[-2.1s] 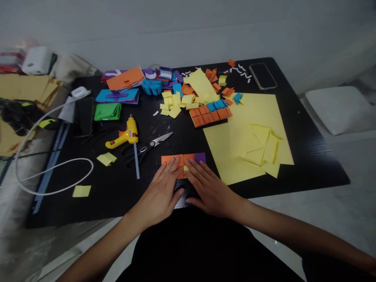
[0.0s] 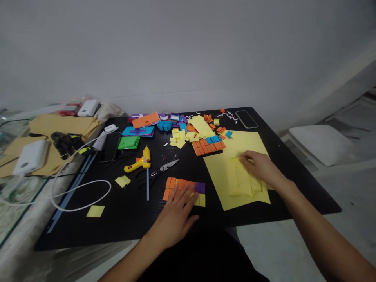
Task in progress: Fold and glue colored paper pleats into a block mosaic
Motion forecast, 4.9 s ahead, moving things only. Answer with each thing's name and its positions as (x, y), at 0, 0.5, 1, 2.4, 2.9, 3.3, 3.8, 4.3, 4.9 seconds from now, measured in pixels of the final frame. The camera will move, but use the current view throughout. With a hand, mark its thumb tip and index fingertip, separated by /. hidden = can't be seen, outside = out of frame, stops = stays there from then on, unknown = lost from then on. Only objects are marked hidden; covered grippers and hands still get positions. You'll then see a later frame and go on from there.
orange, yellow and purple pleated paper block: (184, 192) (176, 198) stops
folded yellow paper frame: (245, 177) (212, 179) (212, 185) (212, 186) (212, 186) (212, 187) (213, 191) (216, 191) (216, 192)
yellow hot glue gun: (142, 161) (142, 161) (143, 159) (181, 165) (182, 164) (166, 162) (154, 157) (157, 155) (157, 155)
left hand: (195, 214)/(199, 195) (146, 180)/(151, 172) (139, 166)/(140, 157) (184, 170)/(176, 172) (184, 169)/(176, 173) (165, 167)/(164, 163) (145, 163)/(148, 155) (197, 183)/(200, 174) (201, 185)/(200, 176)
right hand: (240, 159)/(239, 161) (206, 168)/(201, 164) (205, 172)/(200, 167) (205, 162)/(201, 163) (204, 163)/(200, 166) (204, 169)/(199, 168) (201, 175)/(200, 174) (204, 176)/(200, 176) (206, 177)/(202, 178)

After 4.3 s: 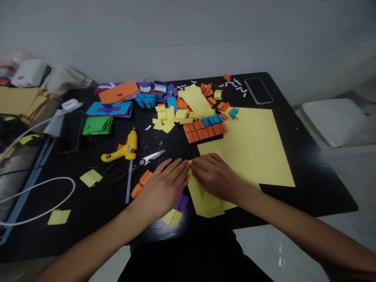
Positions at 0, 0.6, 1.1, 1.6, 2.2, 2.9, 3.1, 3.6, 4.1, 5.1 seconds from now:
folded yellow paper frame: (210, 186) (210, 187) (210, 187) (211, 186) (204, 182) (200, 174) (202, 175) (203, 172) (212, 170) (200, 167)
yellow hot glue gun: (126, 148) (126, 148) (126, 148) (126, 148) (126, 148) (126, 148) (129, 147) (106, 142) (153, 191) (160, 190)
left hand: (187, 181)/(192, 168) (193, 182)/(192, 170) (193, 182)/(191, 169) (190, 181)/(191, 170) (132, 162)/(129, 163) (111, 153)/(109, 156) (117, 158)/(122, 144) (115, 149)/(110, 146) (164, 195)/(156, 199) unknown
right hand: (197, 170)/(191, 170) (199, 171)/(194, 172) (199, 173)/(198, 173) (199, 177)/(196, 170) (196, 179)/(193, 166) (198, 171)/(191, 160) (201, 206)/(194, 192) (192, 204)/(189, 200) (203, 202)/(195, 199) (194, 194)/(192, 194)

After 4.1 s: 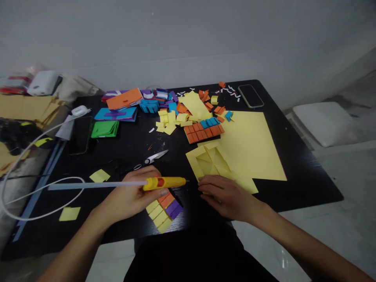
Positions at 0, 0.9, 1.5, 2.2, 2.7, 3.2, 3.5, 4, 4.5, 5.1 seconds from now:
folded yellow paper frame: (211, 166) (200, 165) stops
yellow hot glue gun: (160, 183) (165, 183) (168, 184) (142, 173) (123, 151) stops
right hand: (204, 195)/(196, 193) (195, 188)/(193, 190) (196, 189)/(194, 188) (193, 182)/(192, 181) (189, 181)/(189, 177) (193, 177)/(191, 180) (200, 188)/(191, 186) (203, 194)/(196, 186) (205, 192)/(201, 185) (206, 192)/(201, 185)

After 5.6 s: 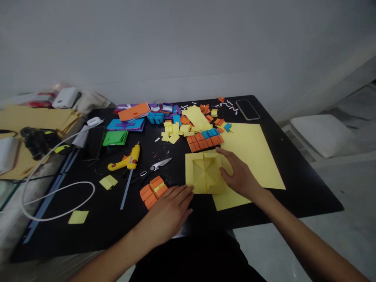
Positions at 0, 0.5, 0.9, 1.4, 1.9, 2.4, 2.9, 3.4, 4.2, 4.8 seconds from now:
folded yellow paper frame: (205, 172) (206, 178) (202, 171) (194, 170) (194, 168) (194, 170) (194, 170) (192, 170) (189, 171) (189, 170)
yellow hot glue gun: (130, 160) (132, 158) (132, 158) (145, 176) (191, 193) (193, 193) (189, 196) (130, 165) (131, 160) (131, 160)
left hand: (191, 207)/(195, 195) (125, 158)/(127, 156) (123, 165)/(127, 156) (149, 183)/(149, 180) (193, 196)/(184, 197) (196, 196)/(184, 196) (181, 194)/(182, 194) (124, 175)/(127, 164) (146, 181)/(156, 169) (203, 210)/(204, 193)
right hand: (221, 167)/(215, 151) (225, 163)/(217, 155) (223, 176)/(223, 162) (214, 186)/(213, 170) (214, 181)/(210, 170) (211, 181)/(212, 174) (209, 180)/(213, 174) (213, 184)/(209, 185) (206, 188)/(204, 190) (209, 190)/(203, 185)

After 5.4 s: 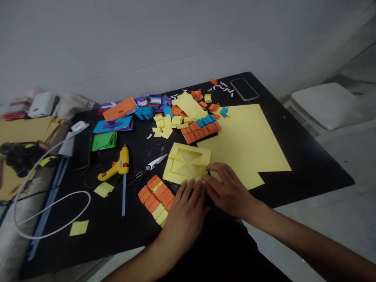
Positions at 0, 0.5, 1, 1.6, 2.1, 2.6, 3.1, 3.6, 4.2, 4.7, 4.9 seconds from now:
folded yellow paper frame: (187, 164) (189, 168) (197, 179) (200, 182) (200, 182) (200, 183) (199, 184) (201, 184) (199, 185) (196, 185) (195, 189)
yellow hot glue gun: (120, 164) (120, 164) (123, 163) (140, 179) (162, 175) (158, 176) (127, 166) (122, 167) stops
left hand: (207, 204)/(207, 188) (113, 169)/(118, 161) (115, 172)/(118, 161) (141, 182)/(141, 183) (166, 180)/(157, 185) (160, 179)/(156, 184) (120, 177)/(122, 166) (163, 181)/(171, 167) (181, 181)/(183, 168) (191, 184)/(187, 167) (198, 191)/(194, 169)
right hand: (209, 180)/(202, 181) (203, 179)/(194, 171) (201, 189)/(199, 184) (184, 162)/(183, 163) (185, 161)/(180, 161) (189, 161)/(181, 161) (190, 171)/(182, 169) (189, 175)/(183, 171) (191, 178)/(184, 172) (197, 185)/(193, 160) (195, 189)/(191, 167)

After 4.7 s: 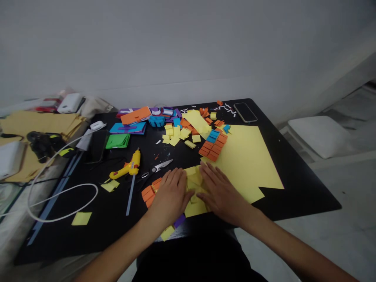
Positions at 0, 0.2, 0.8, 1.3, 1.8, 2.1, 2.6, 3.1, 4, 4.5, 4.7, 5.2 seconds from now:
orange, yellow and purple pleated paper block: (160, 202) (160, 202) (160, 202) (162, 214) (164, 220) (174, 205) (189, 197) (192, 199) (198, 194) (194, 196) (193, 197) (184, 198)
folded yellow paper frame: (196, 190) (195, 195) (197, 192) (196, 194) (194, 195) (194, 195) (202, 194) (205, 195) (205, 195) (205, 192) stops
left hand: (192, 190)/(189, 173) (197, 197)/(196, 176) (178, 204)/(173, 180) (175, 224)/(163, 193) (159, 237)/(169, 210) (174, 221)/(175, 193) (190, 218)/(192, 195) (193, 220)/(195, 198) (200, 218)/(198, 185) (200, 217)/(198, 185) (200, 217)/(197, 185) (195, 216)/(193, 187)
right hand: (198, 190)/(196, 167) (194, 195)/(193, 174) (197, 190)/(193, 171) (194, 194)/(190, 176) (193, 195)/(189, 177) (193, 196)/(188, 177) (198, 192)/(190, 178) (200, 194)/(191, 179) (201, 199)/(193, 180) (211, 149)/(223, 138) (200, 145)/(219, 133) (215, 151)/(216, 138)

